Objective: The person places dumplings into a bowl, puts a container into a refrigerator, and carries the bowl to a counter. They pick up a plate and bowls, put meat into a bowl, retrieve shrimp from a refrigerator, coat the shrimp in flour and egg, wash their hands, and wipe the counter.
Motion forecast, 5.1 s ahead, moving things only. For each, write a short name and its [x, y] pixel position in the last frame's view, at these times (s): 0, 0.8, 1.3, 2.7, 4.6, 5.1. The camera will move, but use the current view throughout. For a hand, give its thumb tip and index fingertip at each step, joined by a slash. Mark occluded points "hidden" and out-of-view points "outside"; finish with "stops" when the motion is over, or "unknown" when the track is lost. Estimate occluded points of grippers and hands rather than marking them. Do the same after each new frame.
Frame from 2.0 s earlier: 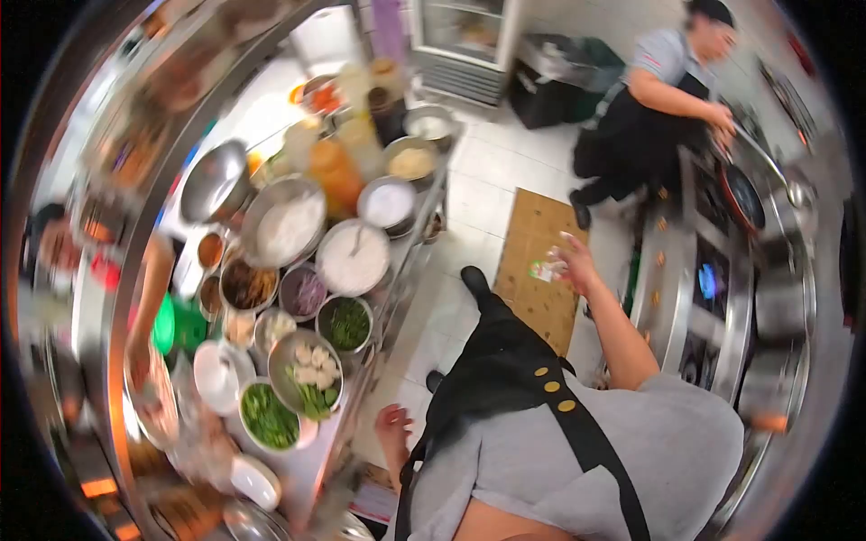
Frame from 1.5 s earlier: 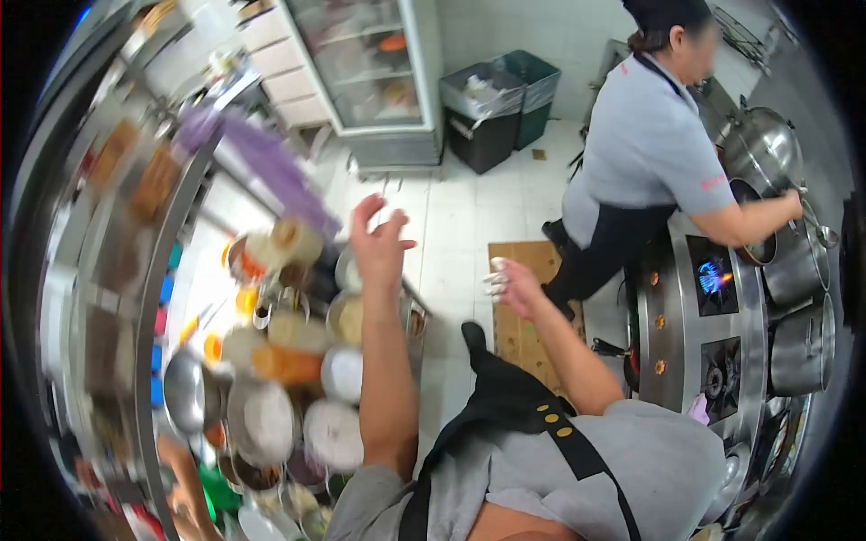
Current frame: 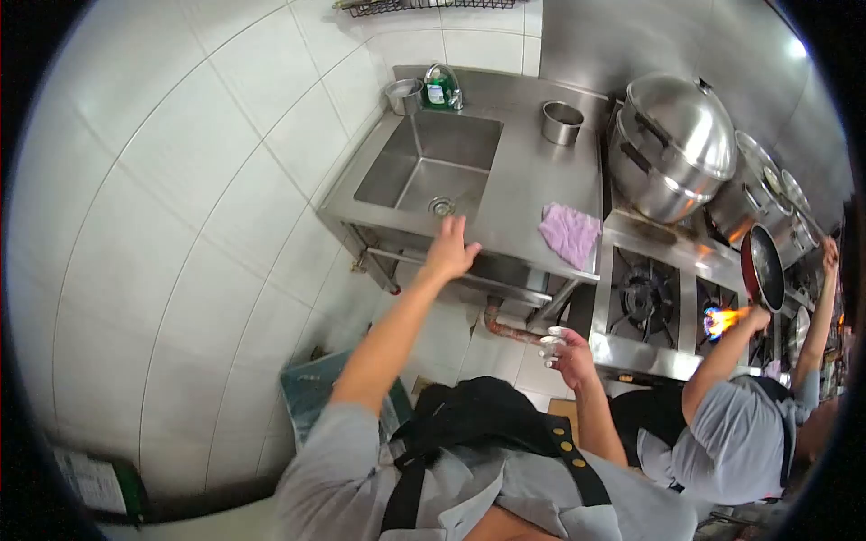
left hand: [475, 243]/[461, 212] [416, 127]/[423, 133] [439, 115]/[447, 120] [420, 179]/[429, 183] [618, 501]/[623, 502] unknown
right hand: [553, 343]/[550, 330] [427, 105]/[427, 105] [434, 111]/[440, 116] [449, 179]/[451, 175] outside unknown

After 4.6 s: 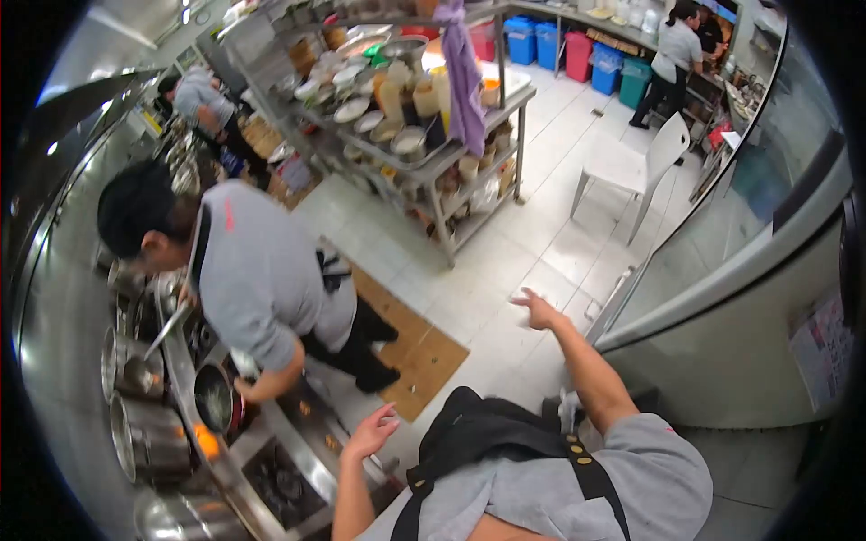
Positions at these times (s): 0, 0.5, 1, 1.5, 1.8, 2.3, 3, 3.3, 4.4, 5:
long purple towel: [463, 81] [458, 60] [516, 37] [472, 98] [468, 90] stops
small purple wiping cloth: hidden hidden [438, 67] [438, 67] [438, 67] [437, 65] [428, 26] [432, 28] [438, 57] [438, 57]
left hand: [393, 419]/[390, 402] [465, 84]/[456, 79] [519, 27]/[525, 37] [497, 115]/[498, 118] [528, 70]/[522, 75] [441, 65]/[426, 63] [433, 20]/[422, 20] [434, 26]/[425, 27] [365, 45]/[366, 55] [360, 60]/[358, 69]
right hand: [517, 302]/[521, 283] [462, 63]/[468, 60] [518, 41]/[496, 30] [529, 31]/[521, 26] [531, 32]/[524, 32] [503, 18]/[497, 19] [422, 28]/[422, 31] outside [326, 58]/[324, 66] [311, 94]/[307, 100]

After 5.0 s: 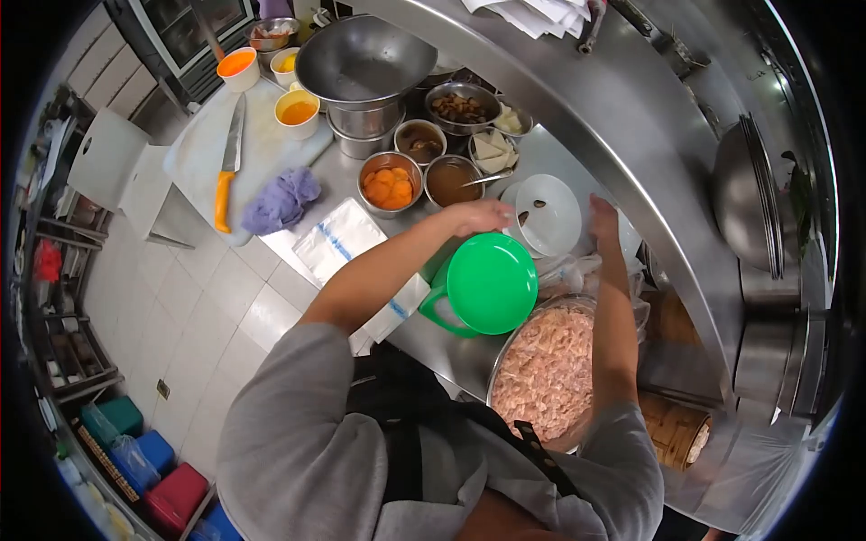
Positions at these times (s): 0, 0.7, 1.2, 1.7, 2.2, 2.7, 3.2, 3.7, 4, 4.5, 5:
small purple wiping cloth: [281, 202] [426, 223] [592, 158] [569, 166] [541, 153] [541, 151] [263, 280] [261, 349] [276, 356] [331, 270] [537, 184]
white bowl stacked on a white plate: [544, 216] [542, 214] [542, 214] [542, 214] [542, 214] [542, 214] [538, 211] [551, 201] [561, 183] stops
left hand: [512, 215]/[509, 205] [391, 256]/[372, 190] [294, 386]/[305, 374] [316, 438]/[318, 443] [303, 404]/[309, 406] [285, 396]/[291, 397] [244, 283]/[261, 258] [247, 348]/[258, 328] [263, 356]/[273, 332] [342, 298]/[329, 257] [371, 340]/[388, 271]
right hand: [594, 197]/[595, 193] [444, 207]/[434, 190] [613, 152]/[622, 151] [530, 155]/[531, 152] [540, 150]/[539, 146] [550, 147]/[560, 137] [526, 227]/[530, 211] [540, 220]/[539, 211] [558, 189]/[562, 181] [404, 231]/[390, 218] [526, 178]/[537, 175]

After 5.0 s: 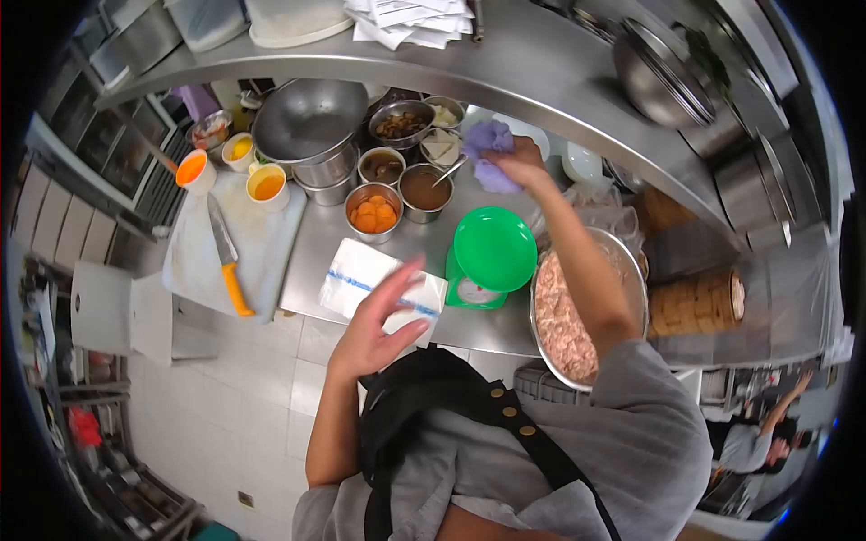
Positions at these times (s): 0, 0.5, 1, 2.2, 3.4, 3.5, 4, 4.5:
small purple wiping cloth: [490, 151] [497, 188] [297, 250] [305, 259] stops
left hand: [424, 322]/[413, 261] [367, 359]/[362, 343] [302, 243]/[284, 226] unknown
right hand: [480, 153]/[487, 147] [491, 188]/[484, 178] [268, 300]/[245, 273] outside [310, 337]/[307, 324] [313, 338]/[309, 326] [277, 305]/[272, 295] unknown

